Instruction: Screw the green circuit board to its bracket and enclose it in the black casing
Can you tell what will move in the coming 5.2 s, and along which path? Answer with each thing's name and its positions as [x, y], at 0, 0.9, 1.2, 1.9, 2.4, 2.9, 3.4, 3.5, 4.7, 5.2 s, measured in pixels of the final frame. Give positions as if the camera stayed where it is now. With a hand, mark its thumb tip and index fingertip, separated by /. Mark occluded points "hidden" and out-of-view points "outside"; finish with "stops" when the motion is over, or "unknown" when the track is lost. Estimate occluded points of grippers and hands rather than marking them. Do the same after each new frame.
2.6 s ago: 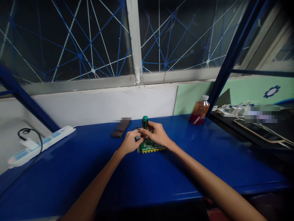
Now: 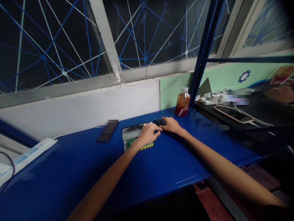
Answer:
green and black screwdriver: [158, 123] [155, 125] [154, 126] [150, 126] stops
green circuit board with yellow ports: [143, 145] [143, 145] [143, 145] [143, 145] [141, 143] [141, 143] [142, 143] [142, 143] [142, 141] [140, 133]
left hand: [160, 133]/[163, 131] [127, 141]/[128, 139] [131, 145]/[131, 141] [135, 156]/[133, 141] [130, 156]/[128, 143] [129, 158]/[127, 147] [127, 153]/[127, 147] [128, 154]/[127, 146] [129, 152]/[128, 141] [127, 145]/[125, 132]
right hand: [160, 126]/[161, 123] [157, 128]/[158, 123] [156, 128]/[159, 122] [156, 123]/[159, 118] [147, 149]/[150, 137] [149, 149]/[150, 135] [151, 150]/[150, 135] [151, 150]/[150, 135] [150, 147]/[152, 136] [150, 138]/[150, 128]

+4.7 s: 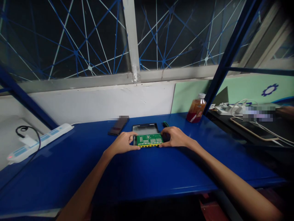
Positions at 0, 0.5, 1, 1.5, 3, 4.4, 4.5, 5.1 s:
green circuit board with yellow ports: [150, 140] [149, 132] [149, 129] [148, 128] [147, 131] stops
left hand: [139, 148]/[138, 138] [139, 141]/[137, 128] [139, 138]/[136, 125] [139, 137]/[136, 122] [136, 130]/[136, 136] [137, 129]/[138, 126] [136, 128]/[138, 125] [134, 126]/[137, 125]
right hand: [160, 147]/[163, 137] [161, 138]/[162, 128] [160, 134]/[162, 122] [159, 135]/[160, 124] [161, 129]/[166, 136] [161, 130]/[164, 135] stops

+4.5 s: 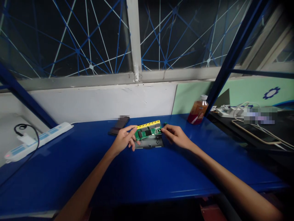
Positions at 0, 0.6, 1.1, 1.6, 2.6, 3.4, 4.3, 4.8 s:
green circuit board with yellow ports: [148, 131] [147, 131] [148, 130] [150, 133] [149, 140] [151, 143] stops
left hand: [137, 129]/[139, 126] [135, 126]/[138, 126] [137, 129]/[140, 126] [140, 139]/[140, 125] [142, 149]/[143, 136] [143, 151]/[143, 138] [145, 150]/[144, 135] [145, 151]/[145, 136]
right hand: [162, 130]/[166, 136] [162, 131]/[164, 136] [162, 131]/[160, 129] [161, 134]/[159, 127] [160, 146]/[158, 133] [159, 149]/[158, 135] [166, 129]/[167, 125] [167, 129]/[170, 128]

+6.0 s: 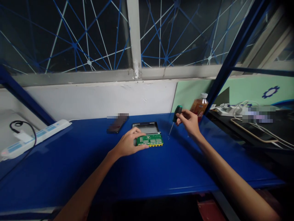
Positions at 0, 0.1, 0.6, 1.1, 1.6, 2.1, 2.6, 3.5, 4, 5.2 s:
green and black screwdriver: [177, 115] [176, 115] [167, 120] [167, 121] [168, 121] [166, 121] [154, 122] [152, 124] [156, 125] [155, 124]
left hand: [147, 146]/[148, 135] [150, 145]/[150, 138] [154, 146]/[154, 144] [153, 145]/[153, 145] [152, 144]/[153, 145] [153, 143]/[153, 141] [147, 138]/[150, 137] [149, 140]/[151, 140] [151, 139]/[151, 136] [152, 137]/[154, 139]
right hand: [177, 114]/[177, 115] [177, 113]/[177, 115] [168, 120]/[169, 120] [167, 121]/[168, 121] [168, 121]/[169, 121] [167, 122]/[168, 121] [153, 126]/[154, 119] [151, 129]/[152, 122] [149, 128]/[151, 121] [153, 130]/[150, 114]

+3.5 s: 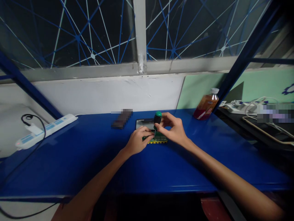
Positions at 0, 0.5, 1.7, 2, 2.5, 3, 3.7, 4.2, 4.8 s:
right hand: [156, 126]/[157, 118] [154, 125]/[156, 117] [158, 127]/[155, 110] [157, 125]/[155, 111] stops

